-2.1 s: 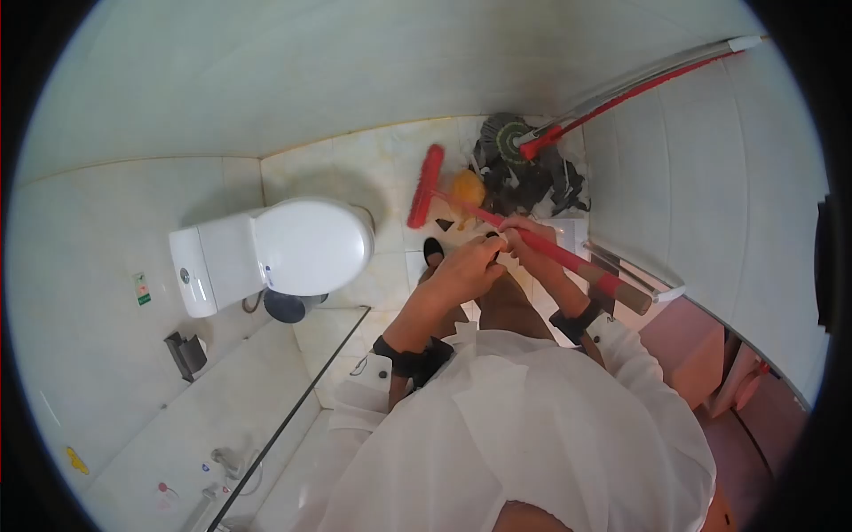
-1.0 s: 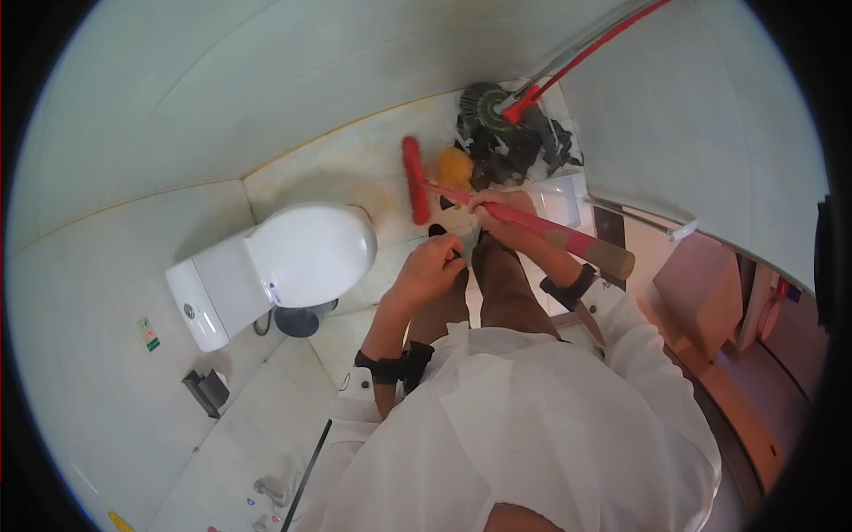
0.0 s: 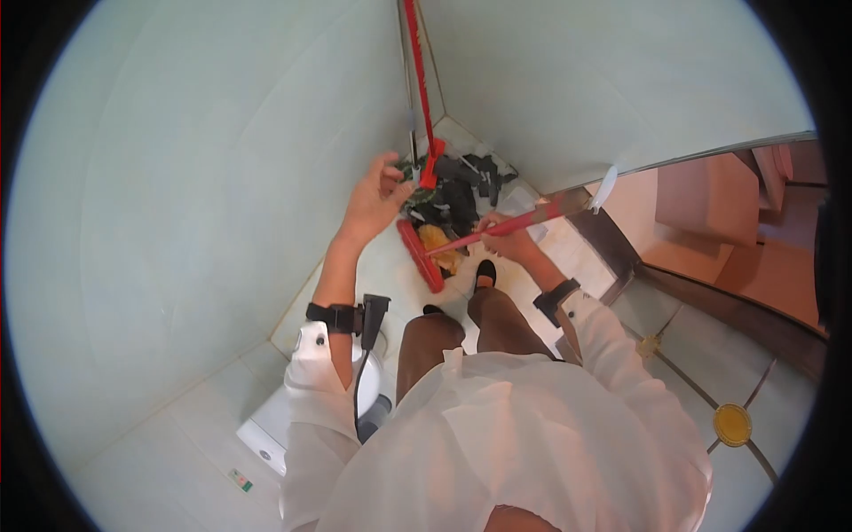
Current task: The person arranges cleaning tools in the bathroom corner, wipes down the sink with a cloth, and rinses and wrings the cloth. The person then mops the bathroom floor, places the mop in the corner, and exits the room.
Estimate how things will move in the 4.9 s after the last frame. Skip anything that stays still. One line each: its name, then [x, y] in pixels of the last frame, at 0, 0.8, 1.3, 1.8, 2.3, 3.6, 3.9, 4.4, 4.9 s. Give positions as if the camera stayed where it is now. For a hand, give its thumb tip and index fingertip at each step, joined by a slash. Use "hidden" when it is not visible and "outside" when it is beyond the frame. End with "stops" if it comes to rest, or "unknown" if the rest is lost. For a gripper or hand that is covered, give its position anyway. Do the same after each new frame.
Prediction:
red broom with brown-tipped handle: [490, 233] [467, 223] [472, 201] [478, 176] [449, 112] [438, 123] [417, 122] [404, 134] [440, 130]
red floor brush with yellow lettering: [422, 86] [423, 59] [372, 69] [276, 161] [248, 187] [259, 189] [258, 185] [277, 183] [287, 173]
round gray mop with steel handle: [409, 86] [409, 61] [360, 80] [264, 186] [240, 209] [244, 203] [242, 204] [261, 204] [269, 191]
bunch of black and gray rags: [466, 189] [466, 189] [466, 189] [449, 159] [416, 125] [389, 113] [389, 113] [375, 107] [378, 96]
crumpled yellow rag: [438, 246] [438, 246] [438, 246] [442, 214] [441, 150] [405, 113] [399, 109] [390, 103] [385, 105]
left hand: [410, 186]/[397, 157] outside [368, 14]/[371, 24] [179, 95]/[185, 133] [185, 113]/[189, 135] [213, 148]/[198, 154] [230, 142]/[220, 151] [255, 144]/[241, 148] [271, 139]/[256, 142]
right hand: [482, 236]/[482, 230] [459, 214]/[464, 219] [461, 196]/[459, 202] [466, 172]/[469, 176] [439, 107]/[442, 115] [421, 126]/[426, 131] [406, 126]/[412, 132] [399, 141]/[397, 140] [423, 133]/[427, 136]

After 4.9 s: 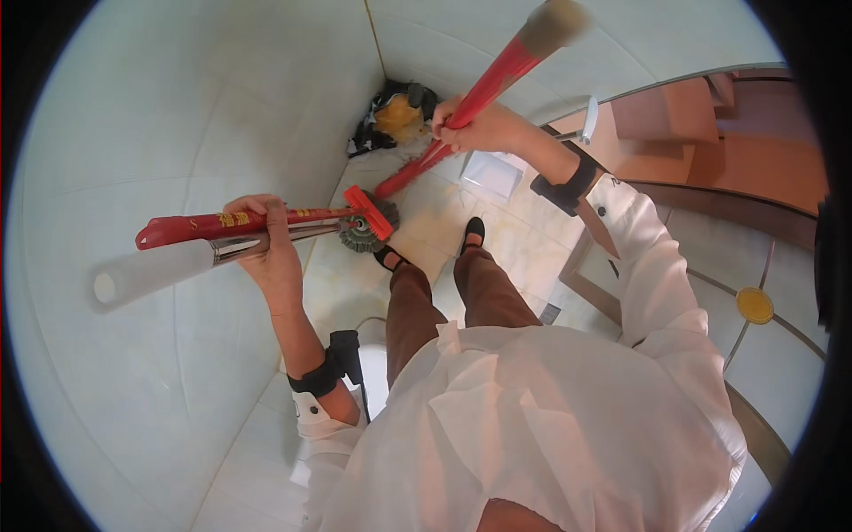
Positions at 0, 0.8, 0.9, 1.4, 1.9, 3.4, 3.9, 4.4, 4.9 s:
red broom with brown-tipped handle: [455, 126] [542, 129] [549, 132] [530, 108] [414, 73] [583, 276] [526, 262] [499, 199] [490, 161]
red floor brush with yellow lettering: [273, 217] [283, 208] [283, 209] [278, 211] [270, 219] [292, 224] [296, 221] [292, 218] [275, 211]
bunch of black and gray rags: [386, 117] [386, 117] [386, 117] [386, 117] [355, 101] [375, 115] stops
crumpled yellow rag: [398, 118] [398, 118] [398, 118] [398, 118] [359, 114] [381, 132] stops
left hand: [277, 197]/[260, 208] [290, 190]/[273, 196] [291, 191]/[274, 197] [288, 195]/[271, 202] [285, 202]/[267, 209] [303, 209]/[285, 207] [314, 209]/[296, 207] [301, 203]/[283, 206] [285, 197]/[264, 205]
right hand: [440, 134]/[442, 136] [527, 136]/[527, 139] [535, 140]/[533, 143] [521, 91]/[523, 106] [401, 62]/[403, 73] [581, 271]/[575, 270] [517, 258]/[517, 258] [483, 192]/[481, 192] [476, 152]/[475, 160]

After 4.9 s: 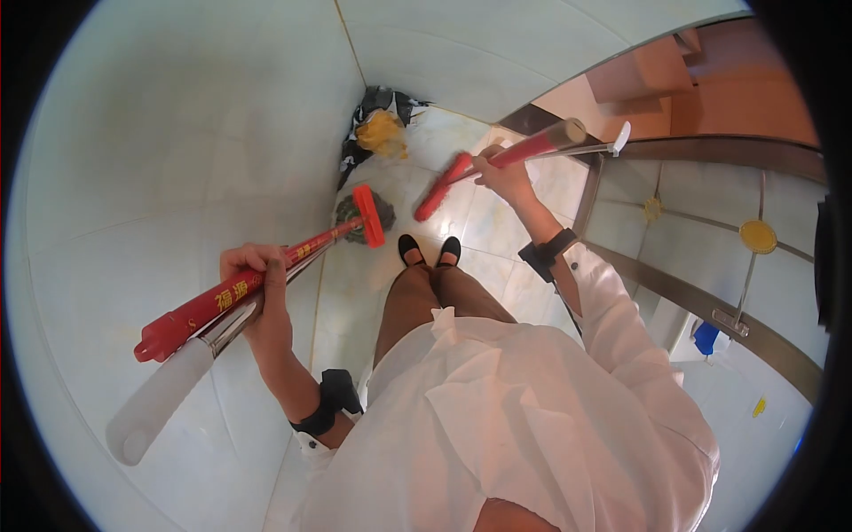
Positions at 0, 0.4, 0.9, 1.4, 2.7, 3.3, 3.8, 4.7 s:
red broom with brown-tipped handle: [493, 162] [442, 114] [366, 81] [274, 122] [280, 114] stops
red floor brush with yellow lettering: [273, 269] [254, 262] [230, 269] [226, 263] [299, 66] [302, 90] [282, 75] [301, 124]
round gray mop with steel handle: [256, 303] [244, 301] [231, 300] [226, 293] [232, 301] [236, 307] [242, 288] [238, 294]
bunch of black and gray rags: [371, 117] [371, 117] [341, 127] [325, 150] stops
crumpled yellow rag: [381, 132] [381, 132] [354, 138] [336, 160] stops
left hand: [280, 252]/[260, 265] [282, 251]/[263, 255] [260, 252]/[245, 255] [245, 248]/[232, 252] [229, 267]/[220, 253] [236, 273]/[227, 262] [247, 257]/[241, 246] [230, 266]/[232, 255]
right hand: [476, 155]/[477, 163] [419, 102]/[423, 115] [344, 81]/[352, 83] [270, 120]/[269, 108] [341, 82]/[352, 67] [331, 106]/[330, 90] [303, 86]/[306, 77] [595, 169]/[593, 172]

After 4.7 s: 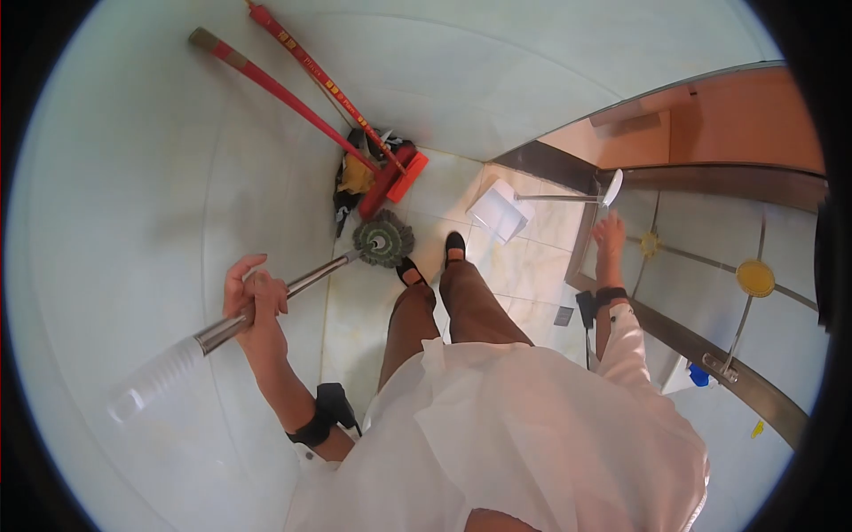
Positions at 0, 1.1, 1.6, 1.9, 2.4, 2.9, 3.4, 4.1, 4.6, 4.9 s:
round gray mop with steel handle: [266, 303] [282, 368] [303, 412] [300, 399] [294, 393] [295, 380] [282, 394] [268, 411] [293, 422] [330, 395]
white long-handled dustpan: [501, 210] [491, 212] [449, 205] [442, 186] [442, 183] [443, 182] [430, 205] [416, 210] [422, 213] [422, 213]
left hand: [261, 272]/[262, 260] [243, 363]/[243, 348] [316, 440]/[309, 407] [304, 443]/[294, 430] [303, 432]/[288, 429] [306, 417]/[288, 416] [293, 436]/[276, 435] [236, 459]/[255, 461] outside outside
right hand: [606, 208]/[602, 212] [524, 169]/[525, 174] [502, 148]/[503, 151] [488, 133]/[490, 135] [485, 123]/[489, 125] [473, 126]/[477, 130] [416, 164]/[426, 157] [400, 179]/[408, 173] [413, 250]/[416, 251] [353, 332]/[352, 335]

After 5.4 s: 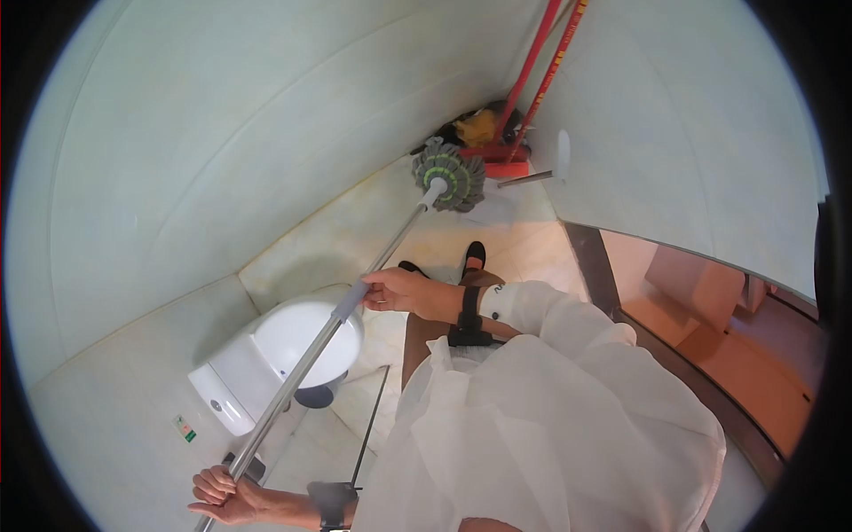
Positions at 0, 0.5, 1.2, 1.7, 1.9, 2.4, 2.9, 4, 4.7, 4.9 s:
red broom with brown-tipped handle: [522, 77] [522, 77] [534, 77] [531, 88] [531, 88] [531, 111] [496, 99] [423, 86] [502, 79] [512, 74]
round gray mop with steel handle: [333, 323] [285, 350] [330, 365] [317, 383] [315, 377] [310, 380] hidden [308, 357] [303, 342] [307, 332]
left hand: [188, 505]/[219, 503] [184, 448]/[222, 448] [250, 433]/[290, 433] [252, 442]/[291, 438] [253, 436]/[291, 434] [255, 419]/[291, 419] unknown
right hand: [364, 278]/[359, 285] [424, 186]/[428, 184] [548, 56]/[548, 54] [545, 71]/[542, 67] [553, 77]/[549, 71] [553, 105]/[541, 94] [512, 87]/[509, 84] [425, 73]/[427, 73] [515, 59]/[517, 60] [526, 55]/[526, 55]

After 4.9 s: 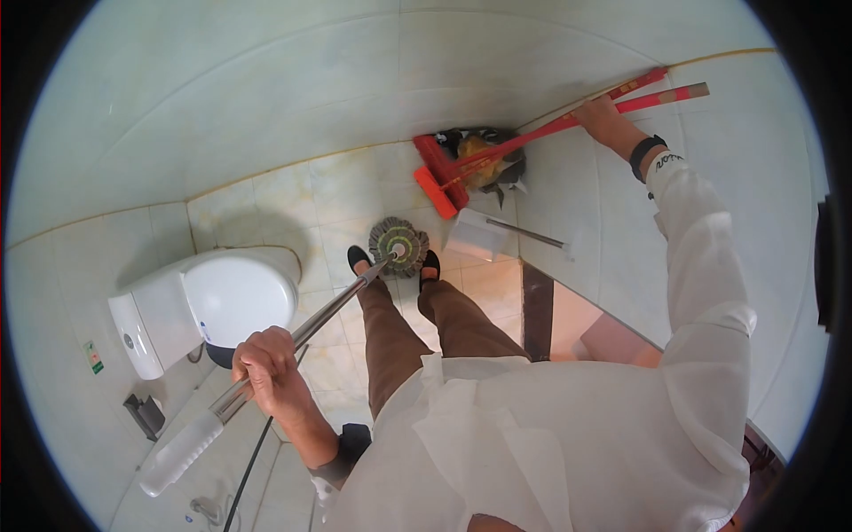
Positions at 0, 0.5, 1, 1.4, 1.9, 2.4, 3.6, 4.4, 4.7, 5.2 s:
red broom with brown-tipped handle: [559, 124] [564, 123] [575, 136] [562, 118] [569, 128] [537, 124] [564, 120] stops
round gray mop with steel handle: [293, 342] [293, 340] [294, 339] [296, 331] [300, 328] [302, 330] [307, 332] [298, 370] [275, 359] [242, 364]
white long-handled dustpan: [477, 234] [477, 234] [477, 234] [477, 234] [477, 234] [477, 234] [477, 234] [489, 270] [444, 228] [391, 180]
left hand: [247, 358]/[268, 376] [255, 353]/[273, 369] [256, 347]/[274, 365] [261, 338]/[277, 359] [269, 333]/[283, 351] [273, 333]/[283, 353] [292, 327]/[292, 345] [264, 365]/[283, 386] [250, 354]/[274, 377] [228, 354]/[249, 375]
right hand: [585, 116]/[585, 115] [589, 120]/[588, 119] [599, 133]/[592, 127] [586, 112]/[582, 107] [598, 119]/[592, 113] [558, 119]/[556, 115] [578, 254]/[578, 232] [564, 274]/[566, 271] [532, 203]/[531, 198] [476, 138]/[472, 135]

